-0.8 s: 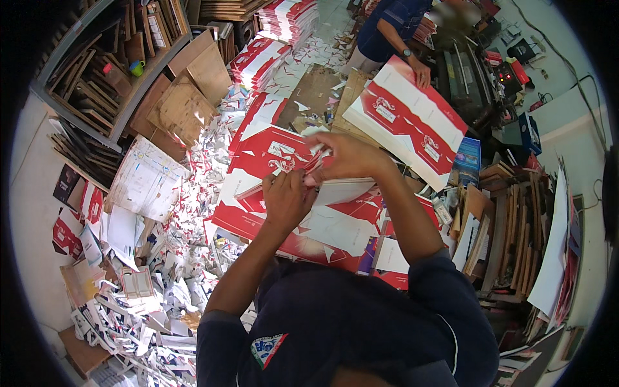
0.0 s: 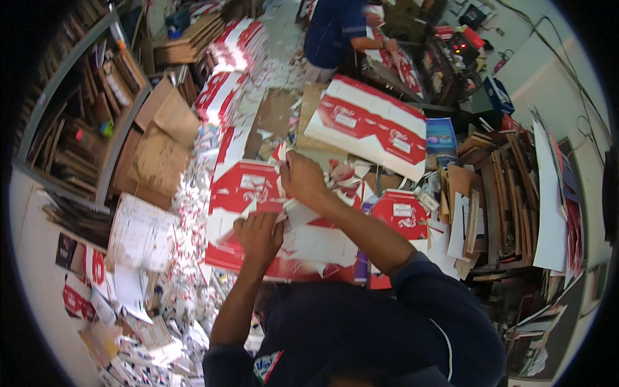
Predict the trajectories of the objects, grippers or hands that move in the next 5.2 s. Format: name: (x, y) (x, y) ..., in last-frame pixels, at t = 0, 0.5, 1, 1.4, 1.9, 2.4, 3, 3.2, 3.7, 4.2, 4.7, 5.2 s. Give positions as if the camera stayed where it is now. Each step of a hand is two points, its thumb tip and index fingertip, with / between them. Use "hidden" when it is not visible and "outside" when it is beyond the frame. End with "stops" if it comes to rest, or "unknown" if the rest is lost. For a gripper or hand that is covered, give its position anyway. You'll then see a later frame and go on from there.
stack of red and white die-cut carton blanks: (298, 213) (308, 191) (301, 209) (306, 213) (285, 213) (278, 214) (293, 205) (292, 203) (296, 208) (296, 199) (293, 198) (274, 210)
bunch of red and white cardboard offcuts: (283, 155) (124, 174) hidden hidden hidden hidden hidden hidden hidden hidden hidden hidden
left hand: (280, 220)/(276, 215) (281, 219)/(273, 206) (284, 217)/(273, 213) (278, 230)/(271, 206) (234, 238)/(227, 235) (228, 236)/(199, 205) (302, 202)/(288, 185) (304, 200)/(289, 183) (293, 186)/(292, 180) (301, 199)/(299, 187) (304, 204)/(303, 186) (310, 207)/(307, 191)
right hand: (280, 163)/(287, 161) (164, 181)/(164, 166) (315, 217)/(313, 167) (344, 209)/(346, 181) (338, 197)/(338, 181) (326, 204)/(328, 192) (325, 195)/(337, 155) (322, 195)/(334, 170) (327, 206)/(338, 194) (340, 189)/(342, 184) (320, 190)/(322, 173) (317, 189)/(324, 179)

